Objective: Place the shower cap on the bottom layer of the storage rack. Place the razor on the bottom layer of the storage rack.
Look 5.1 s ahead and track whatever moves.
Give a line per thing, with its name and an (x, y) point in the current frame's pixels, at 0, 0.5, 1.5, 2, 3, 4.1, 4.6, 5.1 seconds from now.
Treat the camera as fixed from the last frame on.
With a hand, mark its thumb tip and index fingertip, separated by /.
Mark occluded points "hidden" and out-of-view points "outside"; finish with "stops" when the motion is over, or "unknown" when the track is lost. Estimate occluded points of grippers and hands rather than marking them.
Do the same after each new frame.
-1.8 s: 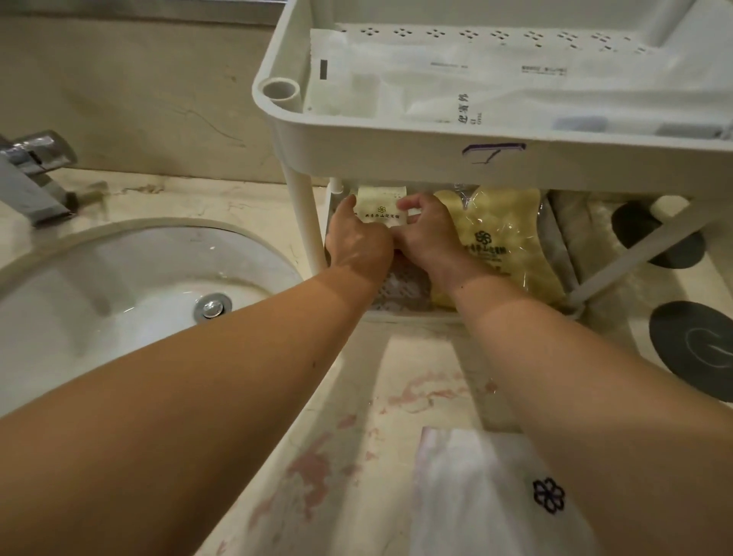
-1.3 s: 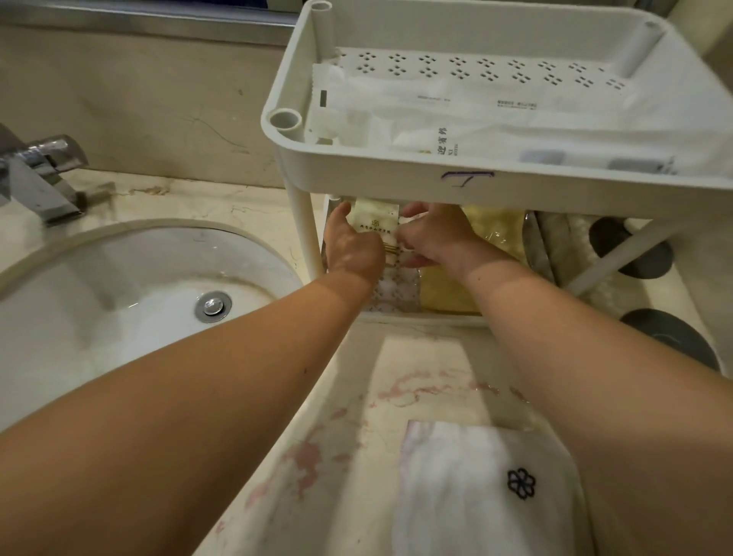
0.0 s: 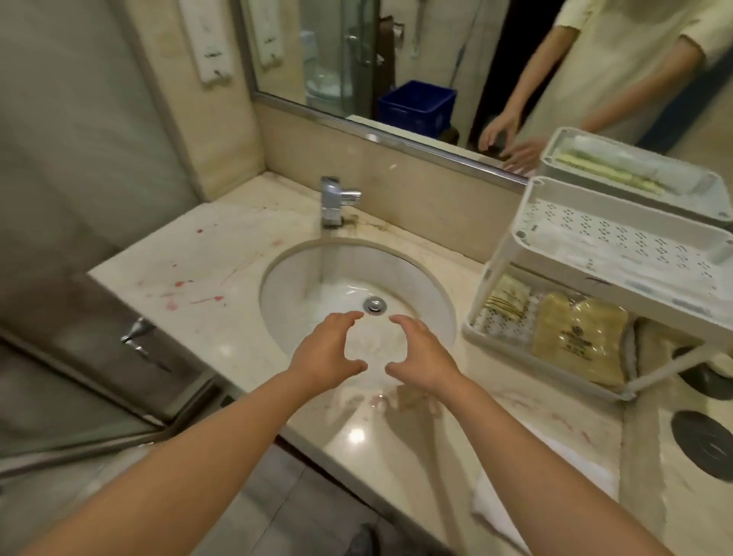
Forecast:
left hand: (368, 360)/(360, 307) (182, 420)/(157, 357) outside outside outside outside outside outside
right hand: (389, 365)/(390, 314) (220, 402)/(207, 345) outside outside outside outside outside outside

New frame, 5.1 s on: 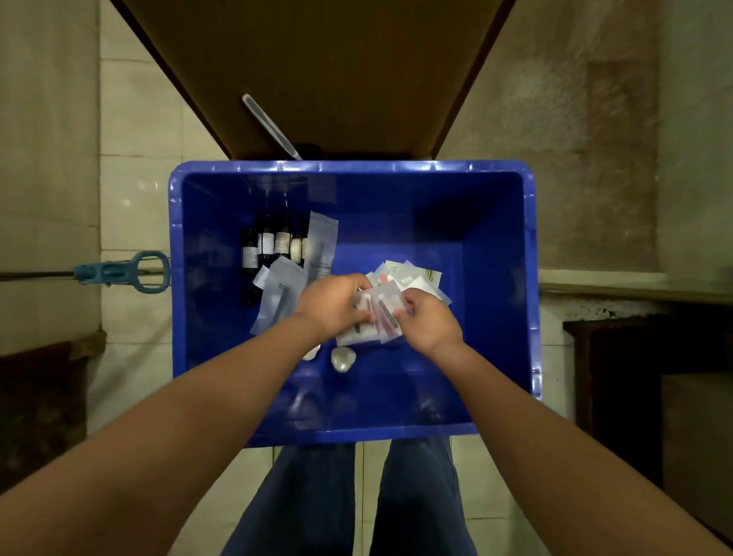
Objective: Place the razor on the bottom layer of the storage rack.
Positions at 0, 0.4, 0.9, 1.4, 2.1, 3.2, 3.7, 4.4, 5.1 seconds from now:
clear care kit packet: (374, 314) (423, 316) (634, 399) outside outside outside outside outside outside
left hand: (375, 315)/(368, 293) (435, 316)/(422, 290) (694, 431)/(679, 373) outside unknown
right hand: (401, 309)/(404, 317) (449, 327)/(440, 309) (645, 435)/(654, 386) outside unknown

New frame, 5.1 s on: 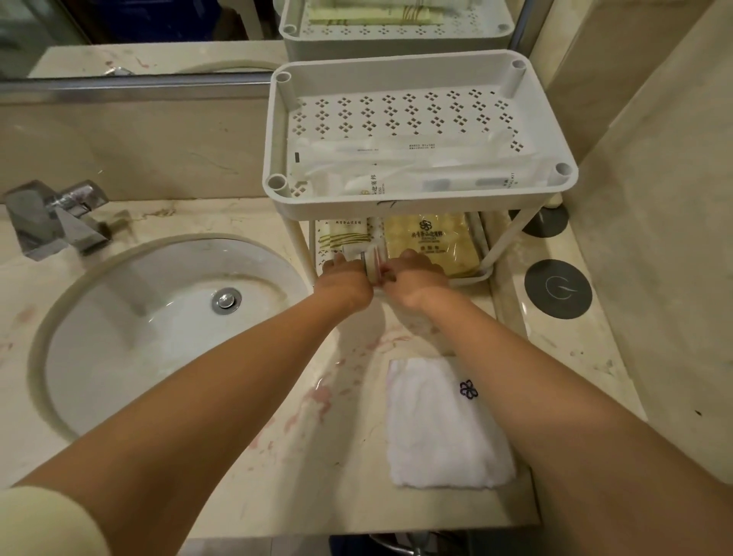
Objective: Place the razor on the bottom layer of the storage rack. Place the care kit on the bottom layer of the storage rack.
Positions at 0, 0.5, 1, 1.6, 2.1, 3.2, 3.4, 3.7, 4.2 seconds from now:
left hand: (355, 278)/(361, 266) (347, 325)/(348, 286) (242, 384)/(228, 343) outside outside outside outside outside outside
right hand: (382, 274)/(382, 274) (384, 327)/(373, 285) (272, 382)/(255, 337) outside outside outside outside outside outside

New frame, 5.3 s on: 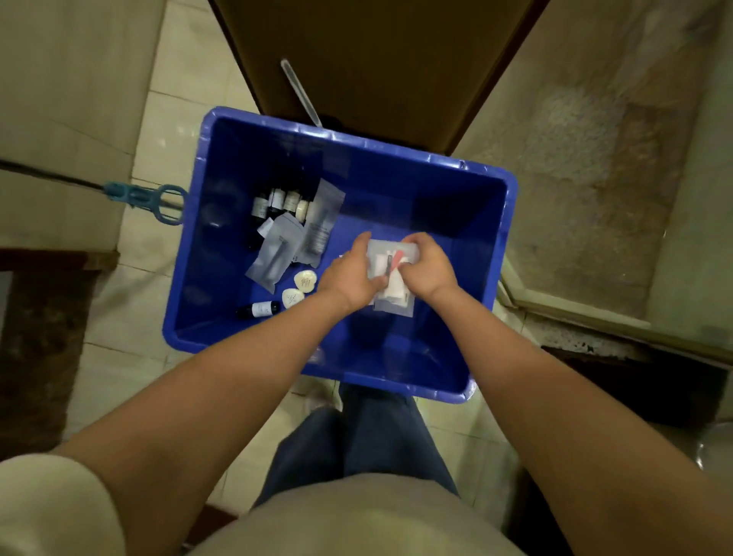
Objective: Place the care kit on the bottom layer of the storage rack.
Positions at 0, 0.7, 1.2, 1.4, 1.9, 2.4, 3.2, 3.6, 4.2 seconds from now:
clear care kit packet with crossed sticks: (393, 274) (442, 299) outside outside outside outside outside outside outside
left hand: (387, 278)/(365, 232) (437, 312)/(418, 206) outside outside outside outside outside outside outside
right hand: (402, 261)/(400, 245) (444, 341)/(491, 299) outside outside outside outside outside outside outside

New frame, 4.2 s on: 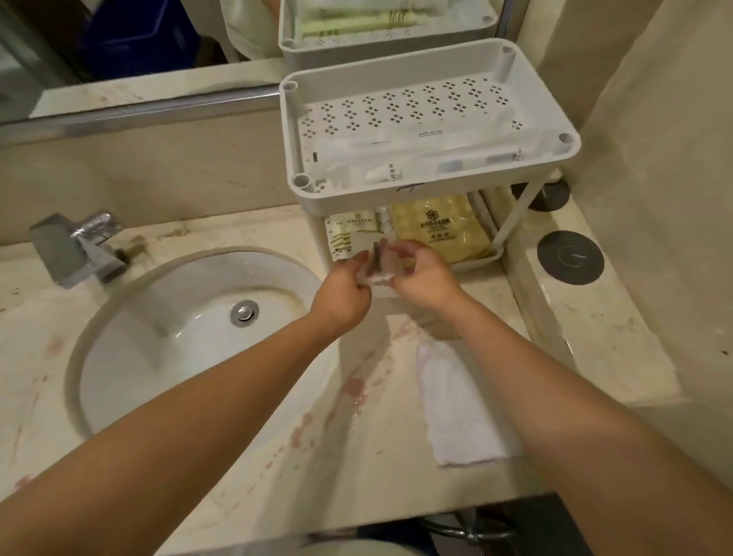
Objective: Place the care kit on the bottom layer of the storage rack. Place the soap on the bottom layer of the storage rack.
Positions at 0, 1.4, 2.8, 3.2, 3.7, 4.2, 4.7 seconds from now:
clear care kit packet with crossed sticks: (379, 263) (354, 248) (363, 263) (363, 263) hidden hidden hidden
left hand: (357, 284)/(365, 252) (358, 297)/(372, 271) (286, 380)/(272, 338) outside/(99, 523) outside outside unknown
right hand: (382, 273)/(384, 247) (380, 256)/(372, 245) (316, 368)/(304, 331) (168, 546)/(143, 489) outside outside unknown

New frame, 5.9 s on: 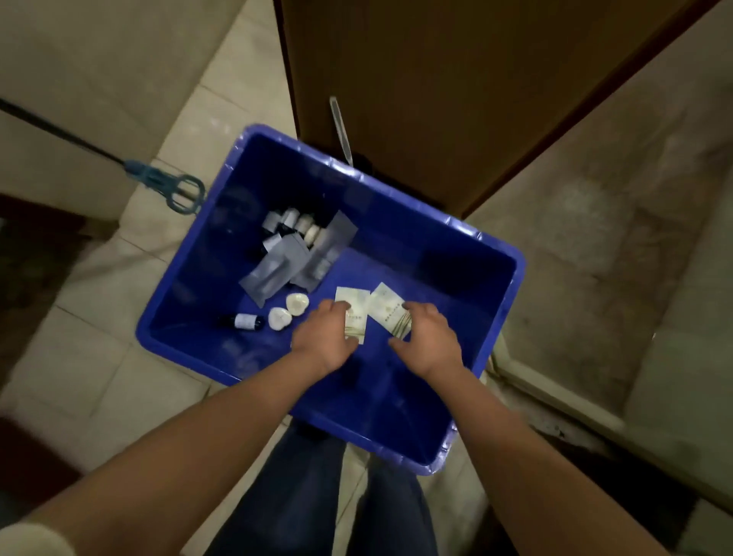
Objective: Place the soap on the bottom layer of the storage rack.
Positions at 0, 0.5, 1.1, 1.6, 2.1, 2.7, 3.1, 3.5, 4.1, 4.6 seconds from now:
pair of pale yellow sachets: (371, 312) (369, 312) (368, 317) (398, 313) (551, 412) outside outside outside outside outside
left hand: (356, 336)/(345, 302) (355, 330)/(336, 291) (352, 319)/(343, 304) (382, 315)/(381, 286) (525, 396)/(533, 385) outside outside outside outside outside
right hand: (392, 336)/(406, 302) (393, 322)/(404, 297) (396, 327)/(387, 320) (424, 343)/(415, 316) (562, 477)/(554, 417) outside outside outside outside outside

